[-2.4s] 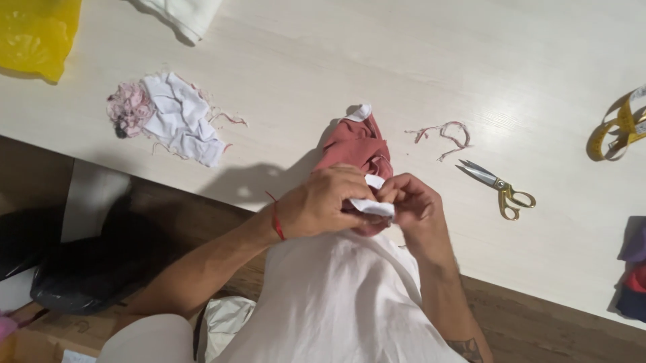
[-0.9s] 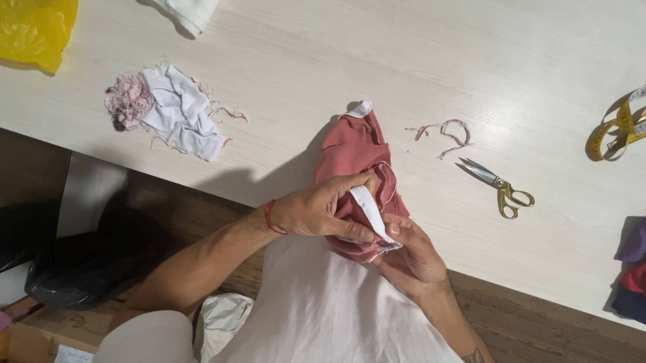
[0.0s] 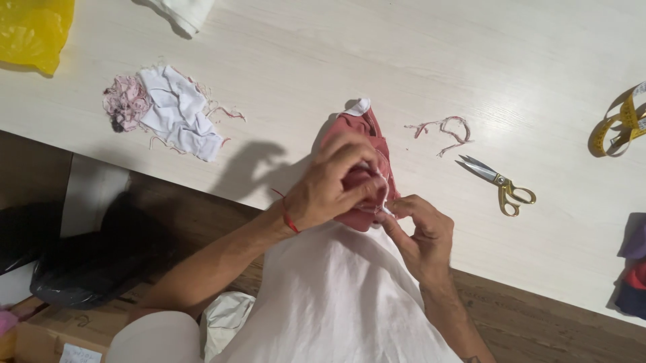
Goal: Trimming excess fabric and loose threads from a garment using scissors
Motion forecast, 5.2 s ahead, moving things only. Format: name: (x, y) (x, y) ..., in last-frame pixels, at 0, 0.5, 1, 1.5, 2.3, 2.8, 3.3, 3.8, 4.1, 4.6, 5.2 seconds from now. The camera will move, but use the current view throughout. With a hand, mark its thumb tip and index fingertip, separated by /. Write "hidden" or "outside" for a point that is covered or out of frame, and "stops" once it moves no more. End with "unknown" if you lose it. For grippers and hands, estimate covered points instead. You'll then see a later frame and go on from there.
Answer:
dusty red garment with white trim: (355, 163) (356, 165) (357, 168) (360, 161) (358, 159) (366, 161) (372, 161) (373, 164) (375, 165) (375, 164) (367, 164)
gold-handled scissors: (500, 182) (500, 182) (500, 182) (500, 182) (501, 193) (448, 292) (417, 284) (418, 282) (411, 276) (402, 270) (542, 277)
left hand: (385, 182)/(377, 169) (387, 214)/(393, 205) (386, 226)/(388, 232) (378, 213)/(376, 208) (377, 208)/(375, 201) (383, 205)/(382, 199) (405, 214)/(401, 207) (405, 215)/(402, 211) (406, 214)/(405, 213) (405, 212)/(401, 211) (399, 218)/(399, 215)
right hand: (378, 216)/(387, 212) (386, 216)/(385, 212) (400, 227)/(392, 235) (503, 185)/(510, 170) (498, 213)/(523, 199) (475, 359)/(408, 318) (424, 339)/(392, 311) (414, 334)/(390, 308) (387, 313)/(393, 300) (371, 291)/(379, 293) (401, 252)/(464, 235)

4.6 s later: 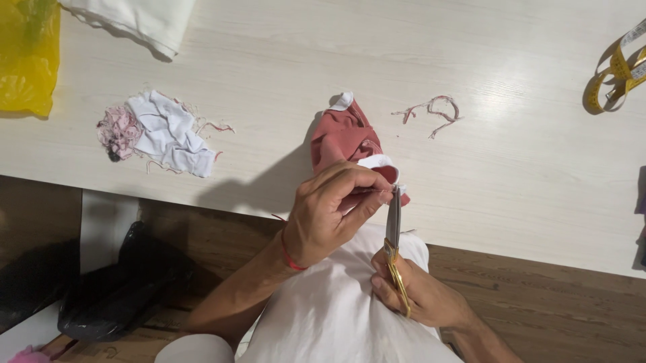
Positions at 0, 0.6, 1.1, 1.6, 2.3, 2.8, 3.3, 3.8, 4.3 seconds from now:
dusty red garment with white trim: (349, 149) (343, 151) (340, 152) (341, 159) (340, 153) (346, 160) (344, 159) (341, 153) (342, 152)
gold-handled scissors: (392, 250) (508, 222) (468, 202) (503, 178) (479, 184) (497, 175) (514, 175) (529, 191) (490, 165)
left hand: (385, 191)/(382, 192) (383, 200)/(382, 197) (369, 194)/(369, 194) (336, 177)/(341, 174) (383, 197)/(381, 189) (340, 168)/(340, 168) (318, 171)/(317, 167) (388, 192)/(399, 179) (389, 189)/(382, 173)
right hand: (375, 280)/(384, 282) (396, 236)/(455, 209) (374, 216)/(425, 205) (436, 217)/(465, 197) (387, 232)/(439, 194) (423, 204)/(454, 198) (458, 202)/(483, 194) (460, 231)/(489, 212) (478, 186)/(500, 182)

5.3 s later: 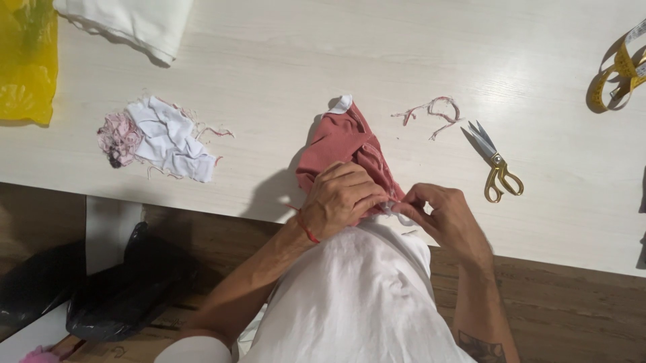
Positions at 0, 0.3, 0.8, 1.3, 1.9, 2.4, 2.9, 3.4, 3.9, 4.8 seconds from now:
left hand: (384, 195)/(381, 195) (389, 192)/(385, 192) (316, 133)/(322, 133) (302, 125)/(308, 127) (325, 131)/(327, 131) (375, 156)/(380, 135) (384, 167)/(395, 141) (388, 176)/(380, 173) (386, 197)/(382, 196) (397, 184)/(394, 178)
right hand: (392, 208)/(405, 212) (395, 217)/(405, 219) (483, 219)/(478, 225) (466, 215)/(465, 221) (364, 158)/(371, 145) (394, 161)/(386, 161) (387, 171)/(384, 167) (393, 176)/(390, 191) (395, 192)/(394, 202) (492, 202)/(514, 183)

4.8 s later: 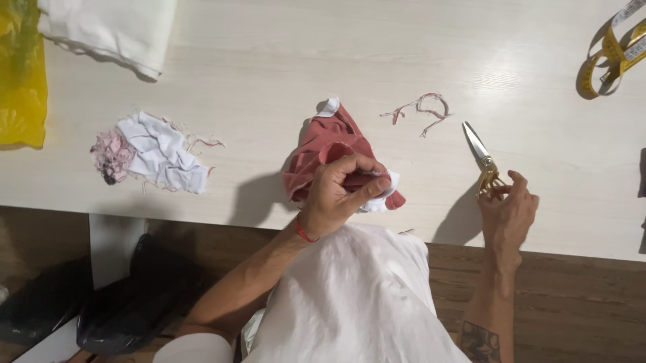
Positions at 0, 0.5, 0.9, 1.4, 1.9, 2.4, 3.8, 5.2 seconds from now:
gold-handled scissors: (488, 164) (433, 247) (404, 247) (401, 247) (398, 248) (437, 192) (459, 159) (459, 159)
left hand: (386, 185)/(384, 179) (376, 178)/(373, 172) (376, 179)/(375, 177) (373, 181)/(375, 176) (380, 191)/(381, 184) (372, 188)/(374, 184) (382, 203)/(379, 198) (280, 139)/(286, 138)
right hand: (489, 193)/(510, 173) (454, 288)/(426, 290) (430, 293)/(408, 294) (422, 289)/(410, 290) (392, 288)/(398, 287) (418, 228)/(411, 217) (396, 215)/(389, 173) (498, 193)/(500, 211)

